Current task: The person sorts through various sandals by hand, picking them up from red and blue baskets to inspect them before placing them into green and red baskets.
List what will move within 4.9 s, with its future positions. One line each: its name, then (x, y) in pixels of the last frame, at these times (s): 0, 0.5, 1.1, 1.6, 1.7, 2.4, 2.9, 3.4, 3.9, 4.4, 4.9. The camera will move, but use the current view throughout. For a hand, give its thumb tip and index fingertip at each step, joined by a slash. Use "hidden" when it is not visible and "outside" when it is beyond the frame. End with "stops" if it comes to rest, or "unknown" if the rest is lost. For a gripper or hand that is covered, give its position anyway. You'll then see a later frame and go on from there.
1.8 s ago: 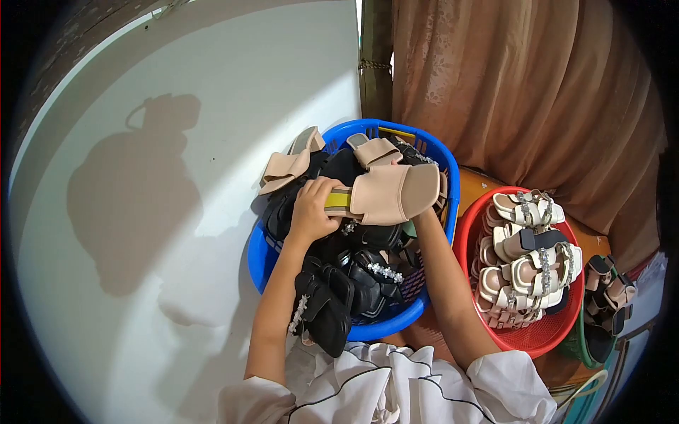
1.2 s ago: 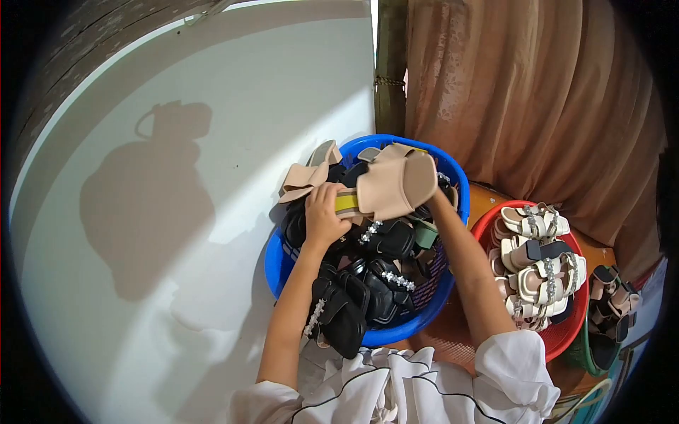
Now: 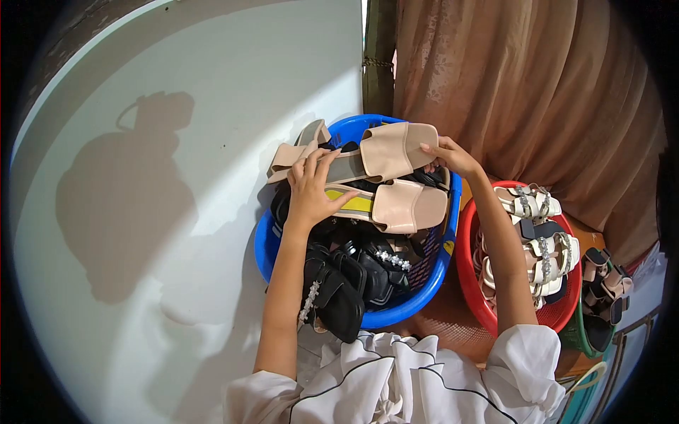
beige heeled sandal with yellow insole: (384, 205) (384, 205) (394, 212) (433, 176) (438, 159) (337, 162) (365, 145) (358, 151) (347, 175) (356, 181) (366, 186)
beige heeled sandal with grey insole: (377, 156) (374, 166) (345, 139) (303, 143) (309, 150) (295, 167) (321, 158) (307, 148) (302, 138) (325, 119) (345, 133)
left hand: (354, 191)/(336, 154) (353, 183)/(335, 169) (324, 164)/(310, 159) (315, 156)/(320, 153) (311, 157)/(321, 154) (320, 173)/(324, 151) (322, 184)/(336, 151) (314, 186)/(337, 153) (356, 180)/(352, 161) (367, 192)/(363, 163) (375, 221)/(372, 196)
right hand: (422, 144)/(416, 152) (424, 167)/(414, 167) (447, 200)/(437, 199) (475, 197)/(453, 195) (473, 196)/(451, 198) (399, 200)/(423, 162) (419, 191)/(418, 176) (414, 198)/(396, 191) (379, 230)/(377, 208) (372, 244)/(379, 205) (372, 252)/(388, 193)

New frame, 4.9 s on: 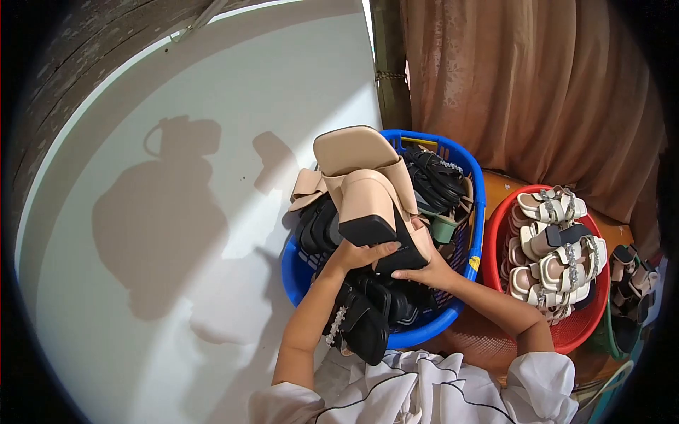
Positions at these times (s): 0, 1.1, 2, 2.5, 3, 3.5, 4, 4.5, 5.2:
beige heeled sandal with yellow insole: (382, 217) (584, 276) hidden hidden hidden hidden hidden hidden hidden
beige heeled sandal with grey insole: (359, 161) (602, 203) hidden hidden hidden hidden (643, 317) hidden hidden
left hand: (396, 247)/(392, 222) (580, 289)/(586, 271) unknown
right hand: (394, 277)/(408, 216) (547, 327)/(559, 294) unknown

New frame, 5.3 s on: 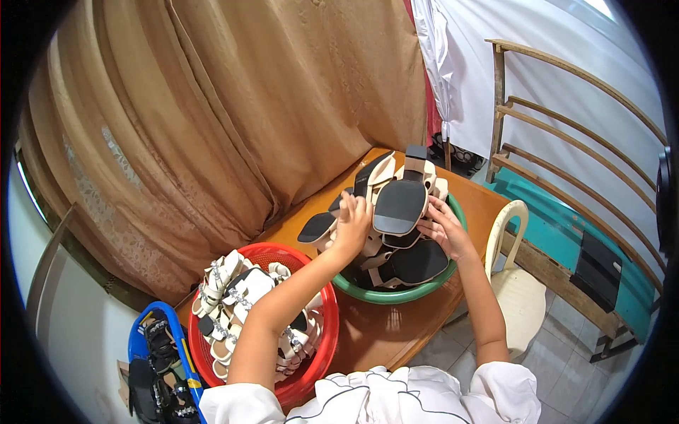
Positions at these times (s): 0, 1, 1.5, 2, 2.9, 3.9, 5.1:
beige wide-strap sandal: (125, 385) (125, 385) (125, 385) (125, 385) (125, 385) (125, 385) (151, 370)
beige block-heel sandal with black sole: (328, 220) (331, 223) (335, 224) (337, 220) (343, 218) stops
left hand: (360, 214)/(358, 202) (355, 212)/(354, 197) (363, 228)/(367, 192) (354, 200)/(342, 185) (328, 262)/(306, 224) (136, 407)/(121, 399) (140, 403)/(139, 401)
right hand: (432, 207)/(427, 198) (424, 213)/(426, 203) (427, 208)/(425, 202) (425, 206)/(425, 199) (384, 254)/(401, 228) (202, 400)/(181, 393) (187, 378)/(170, 357)

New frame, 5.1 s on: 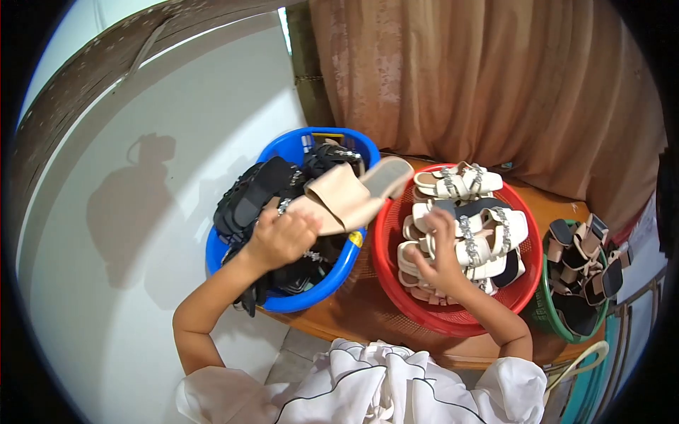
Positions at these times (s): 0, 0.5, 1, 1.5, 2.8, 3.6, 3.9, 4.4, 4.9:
beige wide-strap sandal: (345, 196) (462, 272) (537, 266) (567, 264) (554, 261) stops
left hand: (311, 228)/(312, 225) (419, 287)/(424, 288) (482, 283)/(505, 282) (568, 263)/(588, 236) (488, 295)/(514, 260) (278, 292)/(269, 256) (247, 293)/(240, 265) (244, 284)/(238, 264) (240, 280)/(235, 264)
right hand: (415, 249)/(428, 217) (501, 280)/(503, 274) (541, 309)/(555, 293) (574, 293)/(581, 282) (527, 271)/(537, 250) (342, 287)/(332, 272) (305, 225)/(316, 217) (295, 213)/(304, 206) (301, 206)/(306, 202)

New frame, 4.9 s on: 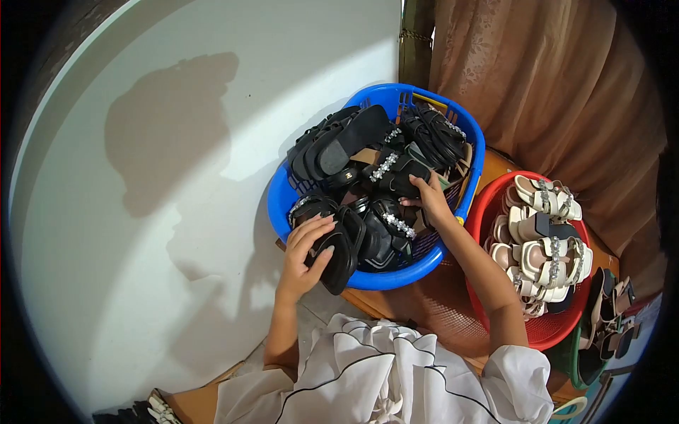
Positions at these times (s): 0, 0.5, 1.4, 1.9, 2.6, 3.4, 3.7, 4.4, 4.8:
black sandal with rhinestone strap: (390, 170) (401, 143) (412, 148) (411, 151) (411, 146) (401, 146) stops
black flat sandal with rhinestone strap: (435, 135) (435, 135) (435, 135) (437, 124) (467, 110) (486, 152) (482, 156) (491, 155) (489, 151)
black flat sandal with rhinestone strap: (426, 144) (426, 144) (426, 144) (427, 129) (458, 119) (461, 129) (456, 135) (462, 133) (464, 131)
left hand: (331, 249)/(332, 226) (339, 178)/(341, 159) (405, 171)/(410, 141) (404, 170)/(410, 142) (419, 176)/(408, 140) (462, 122)/(487, 131) (457, 133)/(481, 137) (458, 134)/(485, 138) (462, 138)/(487, 143)
right hand: (414, 172)/(416, 168) (437, 132)/(433, 142) (451, 164)/(462, 137) (443, 157)/(457, 139) (487, 113)/(490, 121) (493, 203)/(523, 178) (485, 206)/(515, 176) (495, 200)/(531, 174) (487, 202)/(529, 177)

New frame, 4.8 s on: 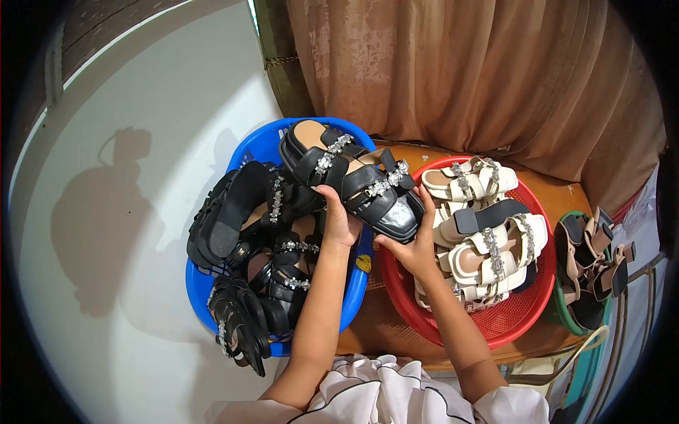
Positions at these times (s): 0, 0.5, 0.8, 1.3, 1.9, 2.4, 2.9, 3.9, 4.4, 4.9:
black flat sandal with rhinestone strap: (359, 182) (390, 190) (403, 191) (391, 193) (403, 192) (431, 188) (449, 190) (443, 199) (447, 201) (453, 201)
black flat sandal with rhinestone strap: (329, 166) (327, 169) (334, 175) (328, 173) (325, 176) (345, 173) (368, 174) (356, 177) (346, 173) (340, 180)
left hand: (316, 187)/(360, 168) (297, 181)/(340, 161) (309, 178)/(351, 159) (307, 178)/(349, 160) (299, 171)/(335, 157) (347, 180)/(358, 167) (374, 194)/(372, 172) (361, 194)/(363, 171) (345, 185)/(348, 167) (317, 173)/(352, 161)
right hand: (376, 240)/(422, 188) (411, 236)/(475, 197) (419, 234)/(485, 200) (406, 242)/(462, 209) (442, 232)/(489, 196) (438, 212)/(430, 198) (431, 208)/(436, 194) (424, 216)/(426, 216) (441, 226)/(440, 211) (482, 206)/(476, 195)

